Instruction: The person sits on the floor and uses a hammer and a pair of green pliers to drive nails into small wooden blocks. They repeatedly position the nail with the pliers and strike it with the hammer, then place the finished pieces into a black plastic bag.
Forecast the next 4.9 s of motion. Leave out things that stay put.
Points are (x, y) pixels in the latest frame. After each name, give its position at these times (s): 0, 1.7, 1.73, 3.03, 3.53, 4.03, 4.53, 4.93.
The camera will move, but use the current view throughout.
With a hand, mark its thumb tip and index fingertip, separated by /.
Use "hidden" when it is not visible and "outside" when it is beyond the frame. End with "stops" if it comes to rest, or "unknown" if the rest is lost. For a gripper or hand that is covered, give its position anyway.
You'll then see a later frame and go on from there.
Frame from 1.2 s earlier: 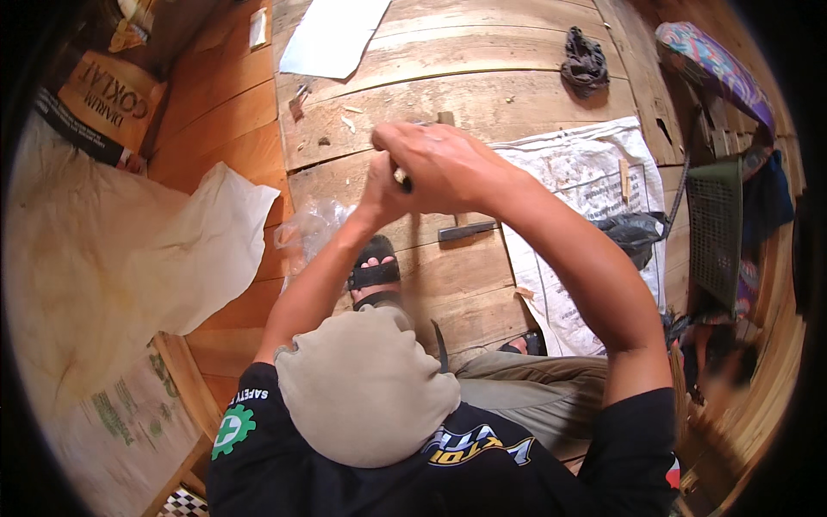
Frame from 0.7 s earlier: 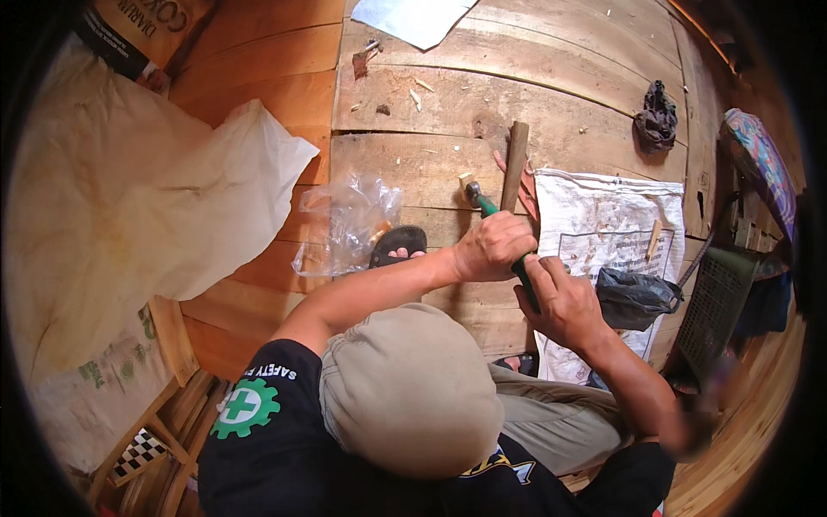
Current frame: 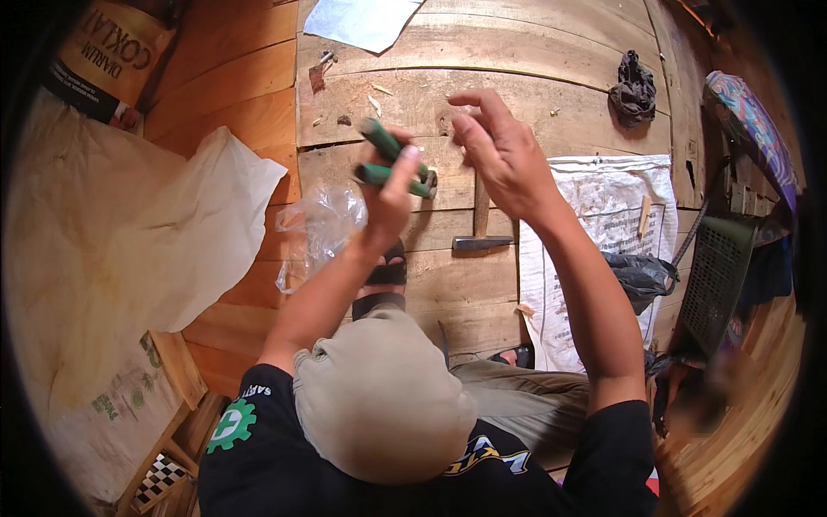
green-handled pliers: (394, 165) (544, 410) (546, 400) (520, 345) (511, 316) (448, 185) (433, 142) (419, 143)
wooden-handled hammer: (481, 213) (559, 250) (561, 249) (563, 257) (548, 249) (621, 300) (656, 329) (624, 267)
short wooden block: (428, 191) hidden hidden hidden hidden hidden (364, 143) (364, 143)
left hand: (413, 151)/(410, 143) (489, 492)/(538, 368) (487, 485)/(534, 366) (399, 432)/(491, 314) (300, 377)/(479, 285) (242, 39)/(375, 72) (292, 16)/(360, 50) (284, 27)/(348, 57)
right hand: (460, 123)/(457, 114) (569, 304)/(583, 290) (571, 307)/(585, 292) (572, 307)/(582, 293) (559, 304)/(570, 291) (574, 321)/(586, 314) (608, 316)/(607, 325) (596, 291)/(599, 294)

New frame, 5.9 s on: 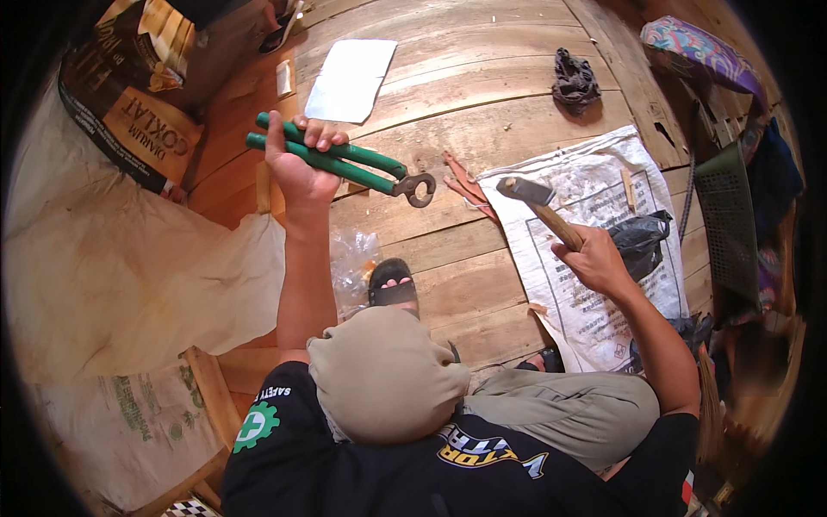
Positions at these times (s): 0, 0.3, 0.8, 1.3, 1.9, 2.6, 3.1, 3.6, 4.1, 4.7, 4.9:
green-handled pliers: (346, 160) (320, 167) (302, 157) (305, 153) (313, 144) (314, 146) (314, 151) (327, 147) (327, 148) (323, 151) (315, 149)
wooden-handled hammer: (549, 217) (527, 249) (524, 261) (524, 253) (529, 254) (528, 252) (529, 255) (515, 260) (441, 241) stops
left hand: (273, 114)/(301, 128) (297, 138)/(309, 143) (285, 131)/(287, 138) (284, 122)/(287, 124) (299, 108)/(304, 109) (298, 107)/(302, 107) (285, 115)/(289, 107) (292, 121)/(291, 112) (296, 125)/(297, 115) (291, 133)/(293, 121) (302, 125)/(303, 115)
right hand: (557, 249)/(565, 247) (560, 263)/(567, 259) (565, 262)/(567, 264) (567, 256)/(570, 258) (571, 260)/(574, 261) (574, 256)/(576, 258) (573, 258)/(575, 260) (551, 269)/(556, 267) (463, 228)/(462, 192) (337, 112)/(348, 110) (315, 124)/(325, 117)

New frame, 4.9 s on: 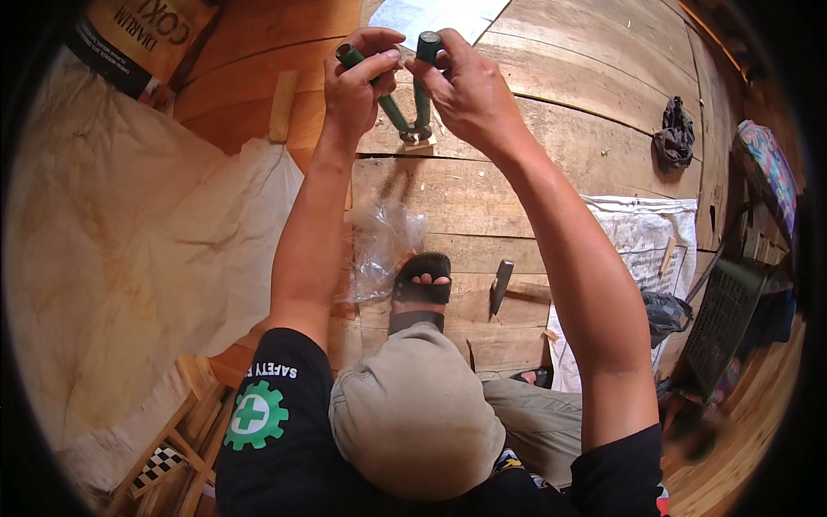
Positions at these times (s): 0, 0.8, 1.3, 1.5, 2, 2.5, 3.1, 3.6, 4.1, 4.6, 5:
green-handled pliers: (403, 98) (405, 112) (446, 167) (459, 196) (462, 200) (459, 206) (455, 205) (449, 199) (458, 200) (396, 134) (561, 272)
wooden-handled hammer: (527, 290) (527, 290) (527, 290) (527, 290) (527, 290) (527, 290) (527, 290) (527, 290) (527, 290) (526, 286) (553, 282)
short wooden block: (420, 142) (428, 153) (420, 147) (420, 147) (420, 147) (420, 147) (420, 147) (420, 147) (426, 150) (476, 162) (558, 238)
left hand: (394, 55)/(400, 41) (399, 71)/(404, 57) (445, 196)/(463, 185) (471, 256)/(488, 246) (475, 266)/(492, 253) (481, 260)/(493, 244) (483, 253)/(495, 238) (485, 244)/(497, 220) (494, 216)/(498, 161) (303, 82)/(351, 83) (257, 233)/(574, 136)
right hand: (419, 64)/(432, 56) (420, 82)/(433, 68) (529, 158)/(528, 145) (534, 200)/(533, 186) (528, 213)/(529, 197) (502, 233)/(506, 221) (503, 229)/(500, 220) (493, 235)/(489, 227) (499, 225)/(505, 199) (552, 293)/(549, 280) (577, 301)/(581, 285)

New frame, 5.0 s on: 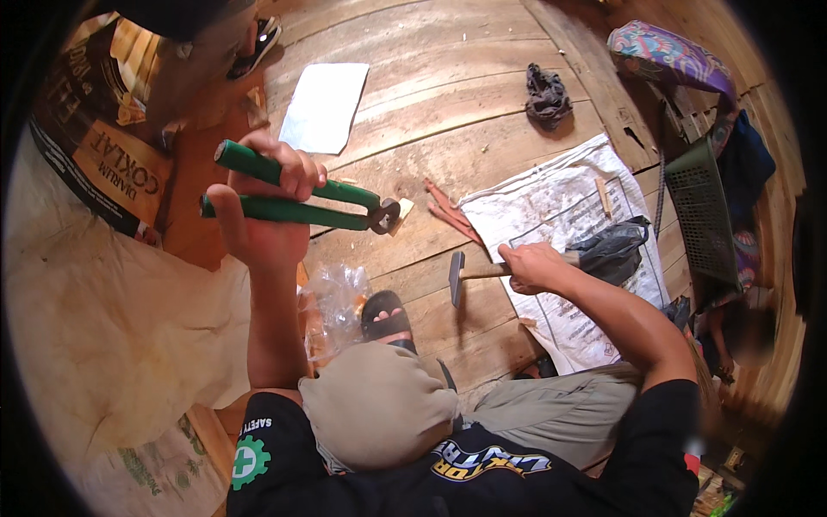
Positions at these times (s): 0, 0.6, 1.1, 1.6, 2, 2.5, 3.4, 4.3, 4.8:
green-handled pliers: (310, 200) (544, 244) (562, 251) (545, 232) (529, 219) (499, 197) (446, 193) (535, 253) (532, 253)
wooden-handled hammer: (488, 271) (664, 242) (692, 266) (635, 260) (682, 239) (635, 223) (537, 289) (516, 344) (516, 344)
left hand: (191, 195)/(274, 151) (226, 399)/(491, 187) (402, 245)/(529, 204) (274, 196)/(516, 170) (193, 137)/(489, 126) (168, 126)/(404, 97) (190, 87)/(351, 84) (512, 164)/(532, 188) (517, 175)/(534, 188)
right hand: (518, 275)/(515, 260) (607, 286)/(609, 262) (627, 299)/(631, 283) (606, 288)/(612, 277) (622, 288)/(622, 280) (602, 283)/(604, 274) (561, 316)/(562, 302) (509, 310)/(496, 298) (513, 299)/(506, 300)

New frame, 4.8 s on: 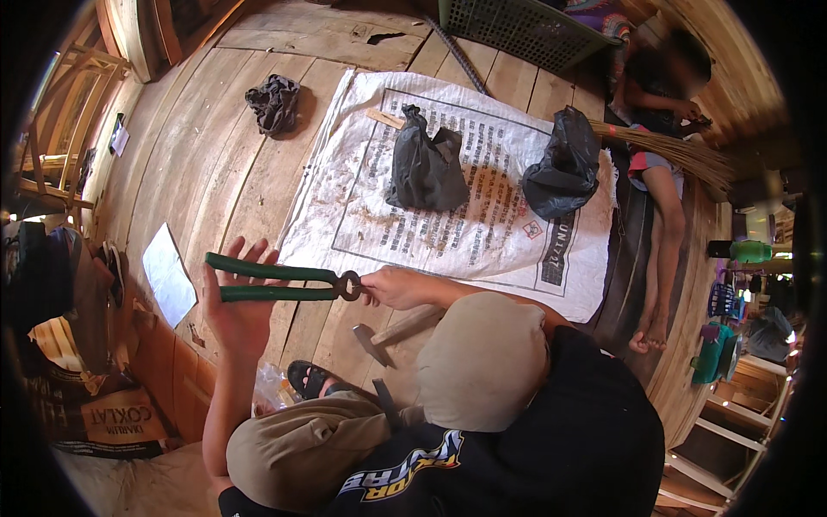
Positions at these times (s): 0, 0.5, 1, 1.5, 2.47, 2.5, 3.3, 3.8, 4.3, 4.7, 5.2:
green-handled pliers: (287, 282) (305, 284) (273, 280) (276, 289) (286, 287) (283, 289) (293, 323) (288, 320) (273, 320) (237, 316) (239, 315)
long wooden block: (385, 119) (385, 119) (385, 119) (385, 119) (385, 119) (385, 119) (380, 113) (312, 167) (313, 240) (318, 265) (311, 271)
left hand: (202, 266)/(241, 240) (228, 282)/(255, 237) (203, 281)/(230, 244) (213, 286)/(237, 253) (238, 277)/(258, 257) (241, 277)/(260, 258) (304, 319)/(303, 304) (295, 311)/(295, 304) (251, 314)/(261, 304) (184, 343)/(195, 324) (183, 346)/(191, 324)
right hand: (367, 293)/(367, 297) (371, 288)/(367, 297) (460, 134)/(443, 137) (430, 198)/(432, 198) (438, 143)/(446, 111) (436, 141)/(443, 109) (396, 116)/(392, 112) (319, 158)/(319, 164) (321, 235)/(322, 237) (326, 260)/(328, 262) (323, 268)/(318, 270)

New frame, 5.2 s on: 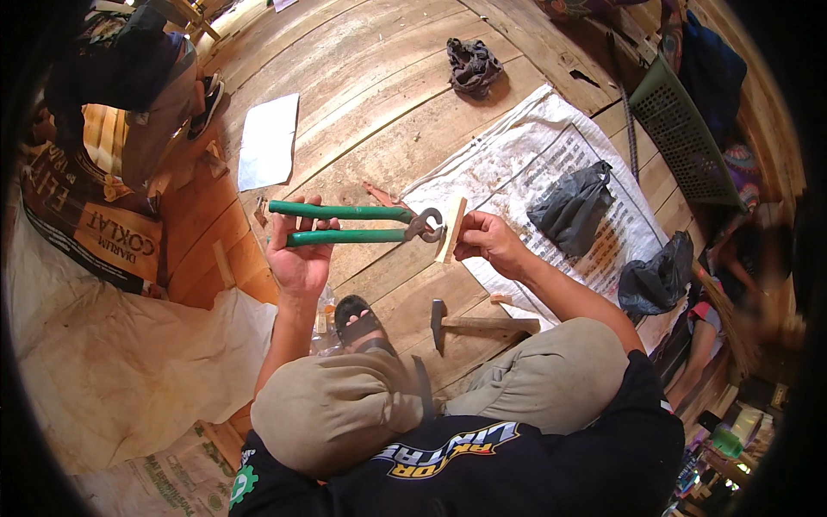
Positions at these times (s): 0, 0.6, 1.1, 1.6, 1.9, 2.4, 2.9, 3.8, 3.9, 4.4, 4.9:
green-handled pliers: (357, 224) (356, 221) (359, 223) (355, 227) (354, 231) (355, 226) (356, 226) (355, 231) (354, 232) (338, 239) (163, 174)
long wooden block: (451, 230) (454, 225) (466, 219) (456, 231) (455, 231) (459, 228) (454, 235) (455, 243) (455, 244) (418, 251) (274, 174)
left hand: (272, 215)/(298, 199) (272, 218)/(297, 197) (269, 220)/(283, 206) (263, 219)/(291, 204) (256, 223)/(293, 206) (260, 219)/(286, 205) (254, 219)/(293, 199) (269, 210)/(298, 204) (268, 209)/(298, 200) (257, 217)/(296, 203) unknown
right hand: (462, 234)/(454, 233) (464, 229)/(460, 226) (468, 227)/(463, 223) (461, 231)/(458, 232) (461, 231)/(457, 233) (465, 227)/(462, 230) (460, 233)/(455, 236) (461, 243)/(465, 243) (460, 245)/(463, 244) (452, 272)/(451, 265) (486, 329)/(488, 315)

